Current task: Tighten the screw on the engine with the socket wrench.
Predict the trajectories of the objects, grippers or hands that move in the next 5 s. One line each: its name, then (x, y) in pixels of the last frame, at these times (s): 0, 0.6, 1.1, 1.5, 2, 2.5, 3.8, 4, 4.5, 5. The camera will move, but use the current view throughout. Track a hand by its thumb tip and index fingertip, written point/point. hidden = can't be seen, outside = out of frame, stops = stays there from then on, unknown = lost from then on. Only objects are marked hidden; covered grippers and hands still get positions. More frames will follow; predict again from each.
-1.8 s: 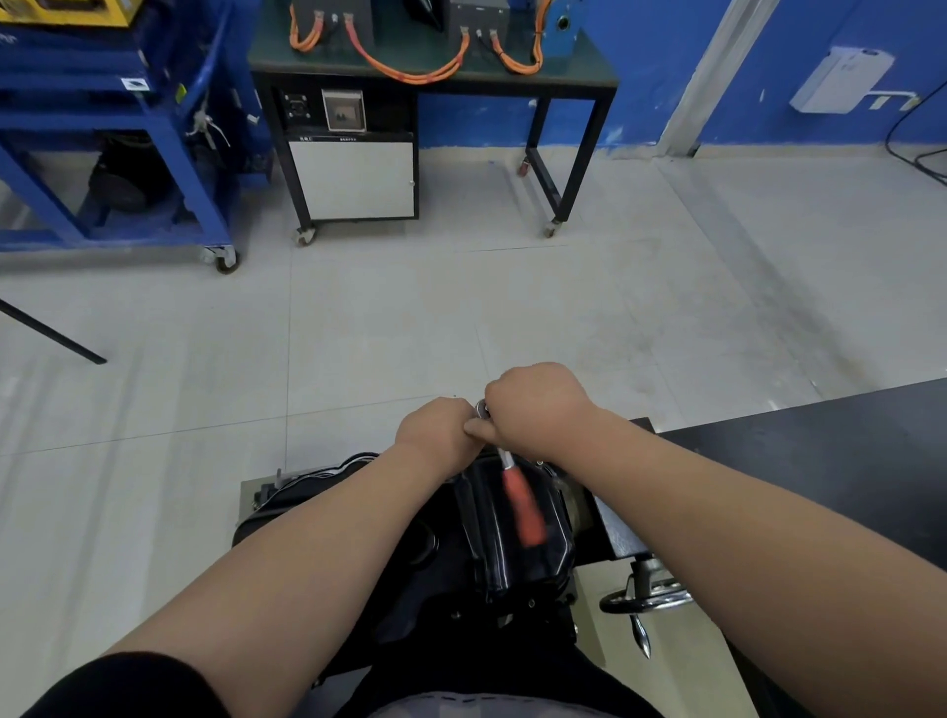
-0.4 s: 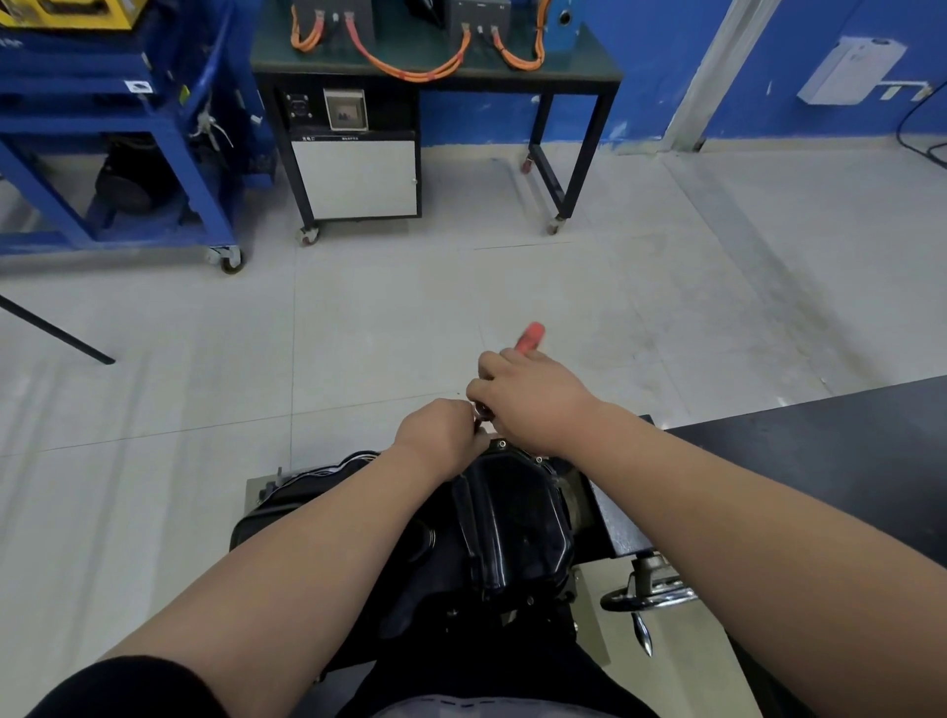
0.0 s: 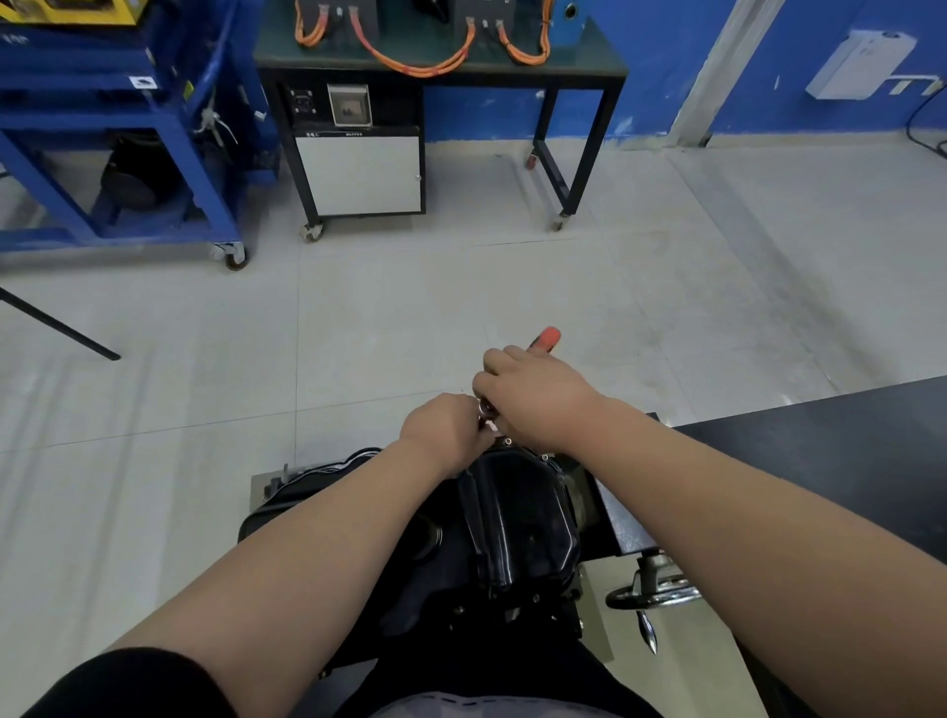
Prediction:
socket wrench with red handle: (515, 373) (527, 461) (523, 390) (521, 390) (511, 377) (526, 401) (476, 384) stops
left hand: (487, 417)/(468, 433) (471, 426)/(467, 441) (485, 423)/(469, 435) (485, 419)/(470, 438) (481, 414)/(474, 429) (471, 429)/(468, 445) (402, 424)/(416, 419) (401, 413)/(398, 414) (393, 424)/(398, 409) (401, 407)/(403, 407)
right hand: (490, 406)/(485, 389) (473, 420)/(500, 409) (484, 409)/(483, 392) (488, 408)/(483, 391) (490, 400)/(478, 390) (477, 409)/(491, 394) (479, 364)/(471, 372) (476, 356)/(468, 366) (479, 356)/(476, 370) (483, 357)/(477, 372)

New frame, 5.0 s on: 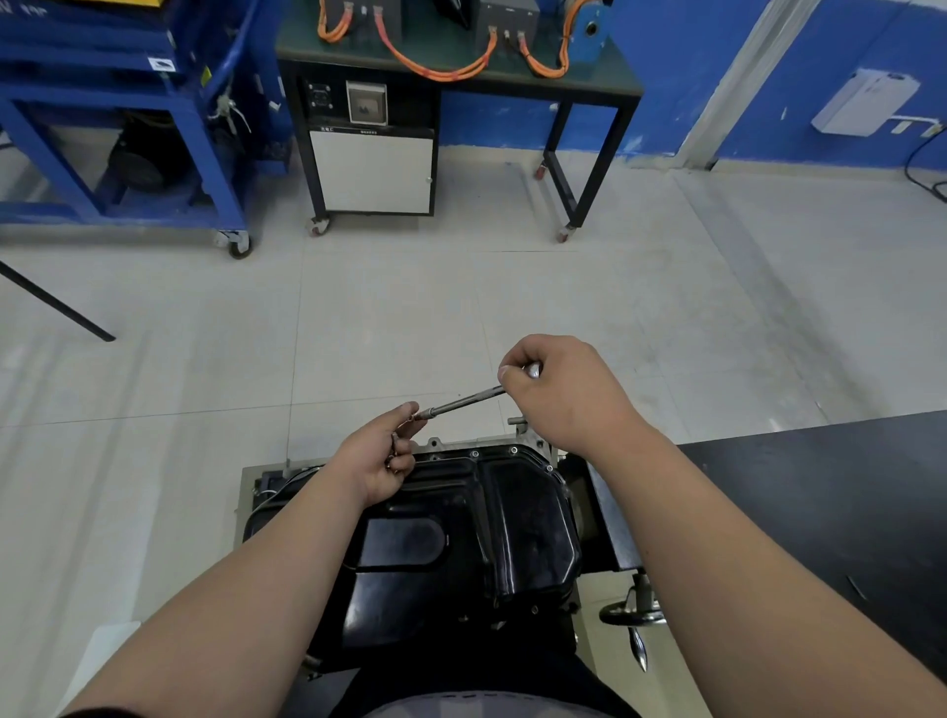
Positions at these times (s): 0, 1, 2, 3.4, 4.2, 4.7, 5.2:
socket wrench with red handle: (500, 389) (482, 413) (454, 413) (450, 411) (515, 444) (449, 454) (453, 401)
handful of small metal screws: (392, 452) (408, 469) hidden hidden hidden hidden hidden
small silver screw: (413, 419) hidden (440, 451) hidden hidden hidden hidden
left hand: (414, 410)/(416, 409) (427, 416)/(429, 431) (439, 444)/(433, 460) (443, 436)/(435, 445) (449, 413)/(429, 434) (438, 410)/(434, 423) (442, 412)/(427, 430)
right hand: (508, 366)/(502, 380) (470, 402)/(466, 404) (447, 376)/(444, 374) (445, 418)/(456, 405) (445, 403)/(483, 403) (429, 391)/(472, 401) (440, 393)/(458, 389)

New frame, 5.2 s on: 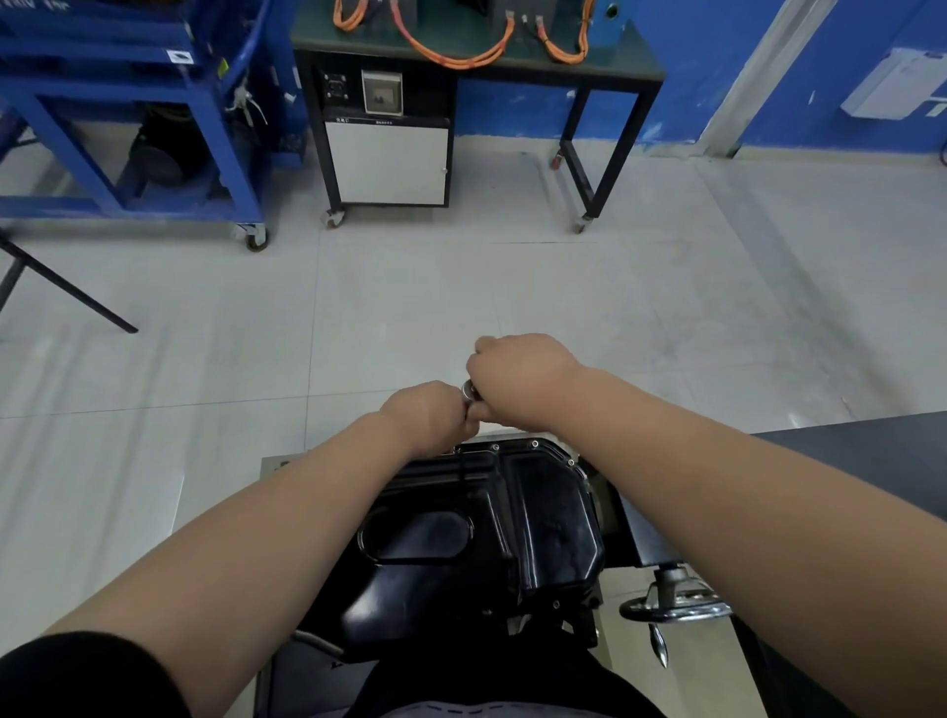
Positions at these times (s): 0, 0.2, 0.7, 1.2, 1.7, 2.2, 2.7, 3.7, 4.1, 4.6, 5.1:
socket wrench with red handle: (476, 394) (504, 446) (471, 450) (505, 379) (482, 395) (485, 460) (471, 397) (463, 459) (458, 452) (475, 398) (501, 373)
right hand: (464, 386)/(482, 382) (451, 391)/(493, 391) (456, 384)/(493, 393) (463, 393)/(474, 377) (467, 397)/(486, 383) (456, 395)/(502, 403) (457, 390)/(479, 382) (441, 395)/(486, 404) (447, 386)/(487, 400) (463, 390)/(483, 389) (465, 392)/(469, 375)

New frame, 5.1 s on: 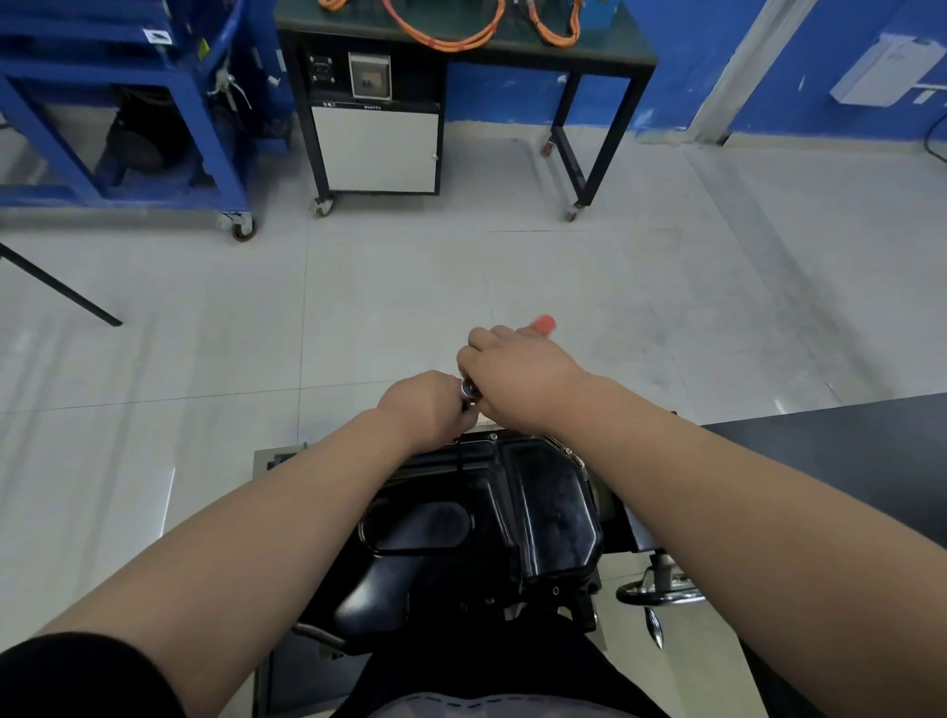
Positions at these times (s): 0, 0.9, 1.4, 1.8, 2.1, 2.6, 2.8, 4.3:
socket wrench with red handle: (500, 363) (473, 382) (470, 451) (475, 453) (513, 438) (481, 451) (503, 369) (468, 403)
left hand: (469, 399)/(452, 415) (468, 399)/(446, 418) (460, 401)/(443, 416) (458, 402)/(443, 415) (463, 405)/(445, 416) (463, 405)/(446, 416) (466, 414)/(443, 416) (453, 414)/(446, 423)
right hand: (465, 382)/(468, 364) (460, 384)/(477, 373) (450, 386)/(489, 394) (450, 387)/(498, 392) (454, 386)/(485, 385) (458, 387)/(494, 394) (473, 387)/(471, 372) (458, 404)/(491, 397)

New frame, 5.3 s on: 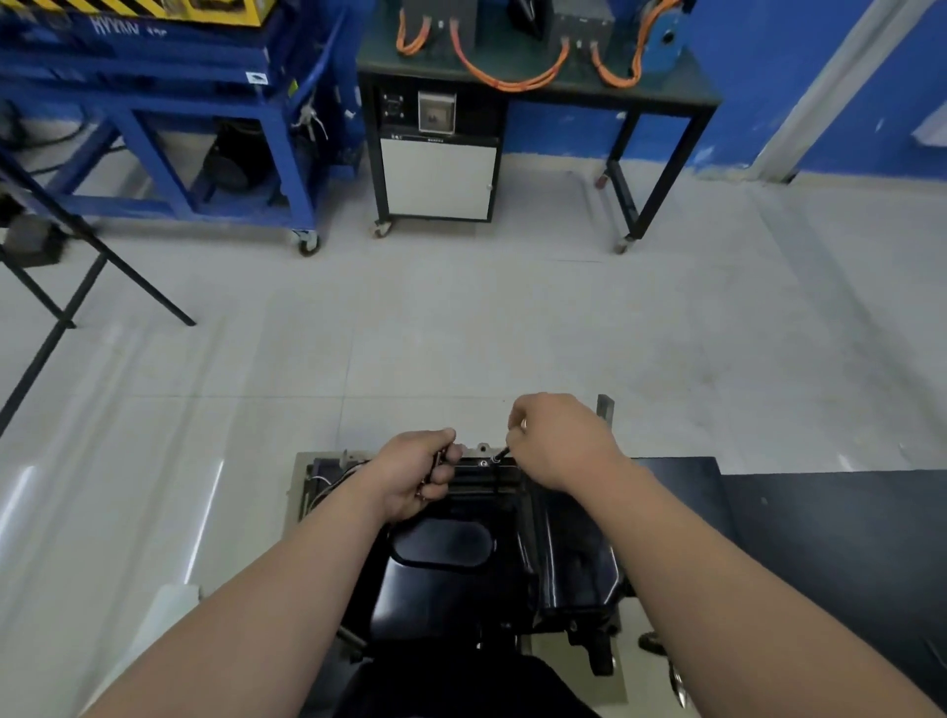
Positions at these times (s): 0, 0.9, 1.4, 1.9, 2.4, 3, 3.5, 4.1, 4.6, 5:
socket wrench with red handle: (511, 446) (517, 402) (516, 423) (491, 404) (475, 413) (475, 425) (498, 438) (429, 426) (457, 483) (495, 472)
handful of small metal screws: (432, 471) (405, 460) (409, 463) hidden hidden hidden hidden hidden hidden hidden
small silver screw: hidden (441, 421) (447, 430) (453, 443) (449, 452) (451, 459) hidden hidden hidden hidden
left hand: (453, 433)/(453, 445) (444, 421)/(435, 429) (460, 431)/(443, 437) (451, 449)/(437, 440) (449, 450)/(432, 451) (453, 444)/(439, 453) (438, 444)/(436, 453) (429, 435)/(427, 444) (442, 436)/(432, 436) (445, 430)/(438, 451)
right hand: (517, 425)/(508, 427) (536, 393)/(519, 398) (517, 409)/(509, 416) (490, 377)/(479, 380) (471, 388)/(465, 392) (458, 410)/(455, 409) (436, 409)/(430, 397) (433, 414)/(436, 395) (431, 419)/(462, 429) (449, 409)/(473, 415)

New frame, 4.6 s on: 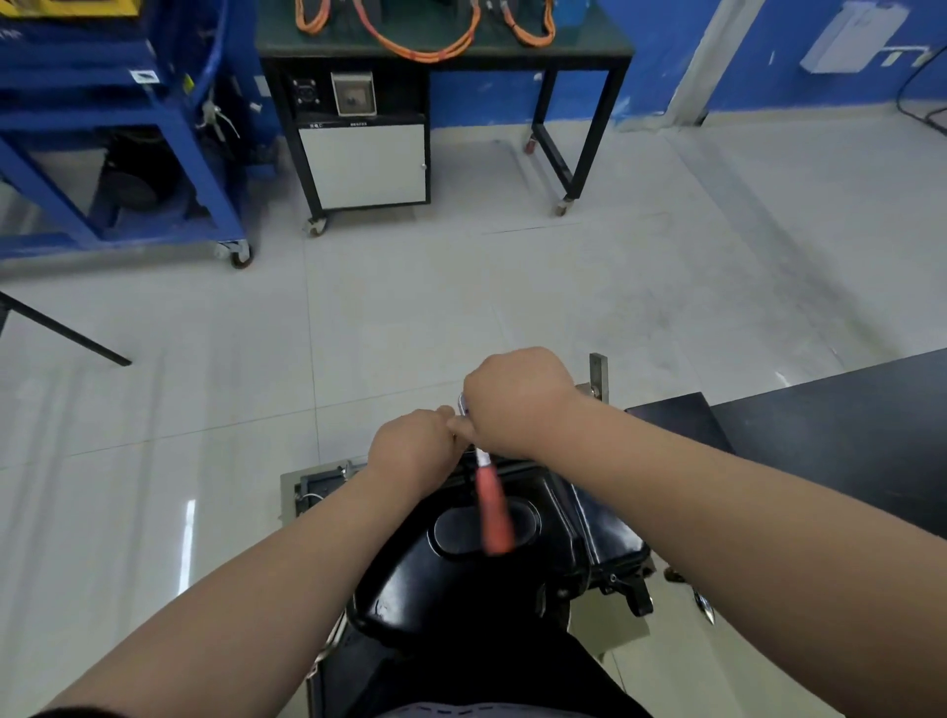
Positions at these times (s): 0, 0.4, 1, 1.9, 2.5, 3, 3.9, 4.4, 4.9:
socket wrench with red handle: (485, 468) (522, 449) (522, 448) (472, 395) (471, 386) (473, 454) (489, 456) (511, 443) (506, 387)
left hand: (456, 424)/(444, 427) (460, 418)/(455, 441) (457, 415)/(460, 430) (466, 416)/(457, 431) (460, 412)/(457, 427) (465, 412)/(466, 422) (468, 414)/(464, 427) (461, 412)/(457, 428) (466, 417)/(455, 433)
right hand: (452, 409)/(483, 412) (467, 395)/(492, 396) (474, 391)/(491, 391) (457, 396)/(476, 387) (455, 386)/(478, 384) (451, 386)/(494, 396) (453, 389)/(497, 399) (458, 390)/(491, 393) (464, 397)/(470, 382)

